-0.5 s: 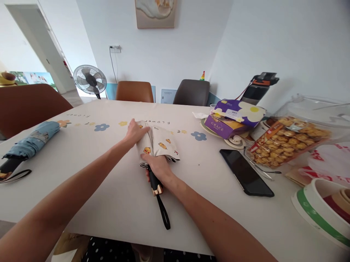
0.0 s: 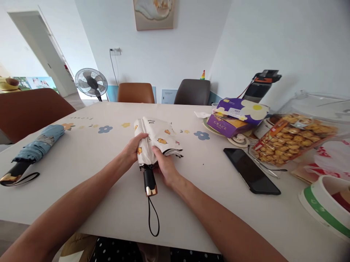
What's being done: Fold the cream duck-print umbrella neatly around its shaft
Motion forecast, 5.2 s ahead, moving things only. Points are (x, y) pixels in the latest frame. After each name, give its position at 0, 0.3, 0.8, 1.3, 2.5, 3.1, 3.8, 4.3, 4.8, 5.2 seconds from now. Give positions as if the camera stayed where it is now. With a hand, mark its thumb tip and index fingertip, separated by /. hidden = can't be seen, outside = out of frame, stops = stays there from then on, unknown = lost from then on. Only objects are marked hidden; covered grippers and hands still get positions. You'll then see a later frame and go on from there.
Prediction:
cream duck-print umbrella: (149, 150) (152, 150) (150, 156) (153, 157) (156, 145) (156, 143) (161, 142) (158, 140) stops
left hand: (150, 135)/(152, 135) (149, 134)/(152, 136) (137, 130)/(130, 122) unknown

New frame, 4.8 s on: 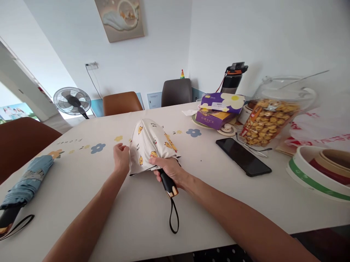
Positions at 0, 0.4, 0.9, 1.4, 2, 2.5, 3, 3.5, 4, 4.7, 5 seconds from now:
cream duck-print umbrella: (154, 151) (154, 152) (146, 153) (145, 165) (146, 164) (147, 163) (141, 166) (142, 167) (141, 168) (143, 165) (144, 163)
right hand: (149, 161)/(155, 163) (148, 173)/(150, 174) (141, 171)/(142, 164) (138, 183)/(141, 187) (139, 179)/(142, 183) (139, 179)/(141, 181) (140, 174)/(145, 178) (139, 177)/(144, 180) (139, 176)/(147, 182) (141, 173)/(148, 176) (141, 173)/(147, 174)

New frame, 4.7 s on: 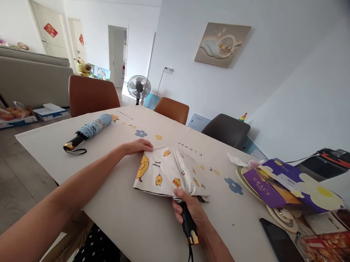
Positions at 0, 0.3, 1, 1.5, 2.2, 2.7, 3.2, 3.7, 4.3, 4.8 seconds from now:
left hand: (154, 149)/(153, 149) (165, 152)/(168, 151) (180, 155)/(184, 160) (185, 174)/(187, 173) (183, 169)/(186, 173) (167, 152)/(171, 147) (200, 182)/(204, 180) (206, 164)/(208, 169) (147, 158)/(151, 163) (140, 166)/(142, 174)
right hand: (175, 187)/(175, 193) (174, 186)/(176, 191) (171, 192)/(176, 210) (171, 190)/(171, 201) (169, 187)/(165, 196) (168, 188)/(167, 198) (169, 189)/(167, 196) (168, 188)/(168, 197) (170, 189)/(169, 194) (173, 183)/(174, 198)

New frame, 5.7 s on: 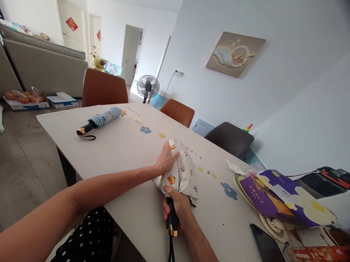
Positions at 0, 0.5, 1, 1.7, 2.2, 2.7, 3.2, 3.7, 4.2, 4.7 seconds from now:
cream duck-print umbrella: (176, 179) (179, 179) (175, 177) (177, 180) (175, 178) (178, 179) (181, 183) (186, 180) (180, 174) (180, 174)
left hand: (178, 152)/(173, 144) (184, 162)/(181, 162) (180, 158)/(185, 163) (177, 157)/(172, 158) (180, 163)/(180, 164) (169, 151)/(166, 146) unknown
right hand: (164, 186)/(166, 198) (168, 183)/(167, 192) (162, 185)/(163, 199) (165, 181)/(165, 189) (168, 177)/(164, 176) (168, 180)/(165, 184) (170, 181)/(167, 183) (170, 182)/(167, 184) (174, 180)/(173, 184) (174, 182)/(176, 185)

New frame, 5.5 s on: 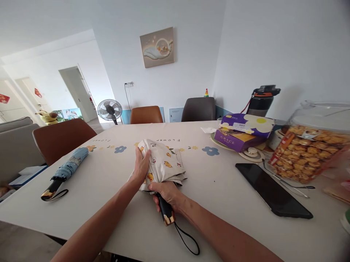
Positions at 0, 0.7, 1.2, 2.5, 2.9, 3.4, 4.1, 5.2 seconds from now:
left hand: (150, 150)/(140, 146) (156, 155)/(161, 157) (154, 153)/(158, 158) (184, 163)/(186, 166) (157, 143)/(159, 138) (124, 164)/(124, 165) (123, 178)/(128, 179) (149, 153)/(153, 154)
right hand: (150, 188)/(153, 192) (151, 184)/(152, 188) (148, 180)/(149, 182) (149, 182)/(151, 182) (150, 180)/(153, 182) (160, 164)/(156, 177) (154, 177)/(159, 180) (152, 179)/(155, 186)

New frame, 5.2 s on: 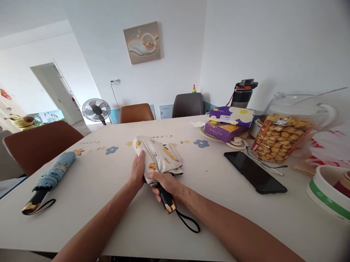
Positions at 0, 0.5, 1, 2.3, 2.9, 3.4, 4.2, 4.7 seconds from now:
cream duck-print umbrella: (155, 164) (157, 161) (150, 163) (153, 172) (151, 169) stops
left hand: (143, 151)/(147, 151) (152, 155)/(160, 157) (148, 157)/(155, 157) (171, 161)/(175, 163) (120, 157)/(125, 158) (111, 174)/(115, 175) (148, 159)/(137, 150) (137, 149)/(144, 150)
right hand: (148, 176)/(151, 183) (152, 169)/(155, 181) (146, 172)/(146, 176) (143, 179)/(146, 183) (144, 177)/(147, 181) (148, 168)/(149, 180) (139, 184)/(145, 185) (145, 181)/(154, 191)

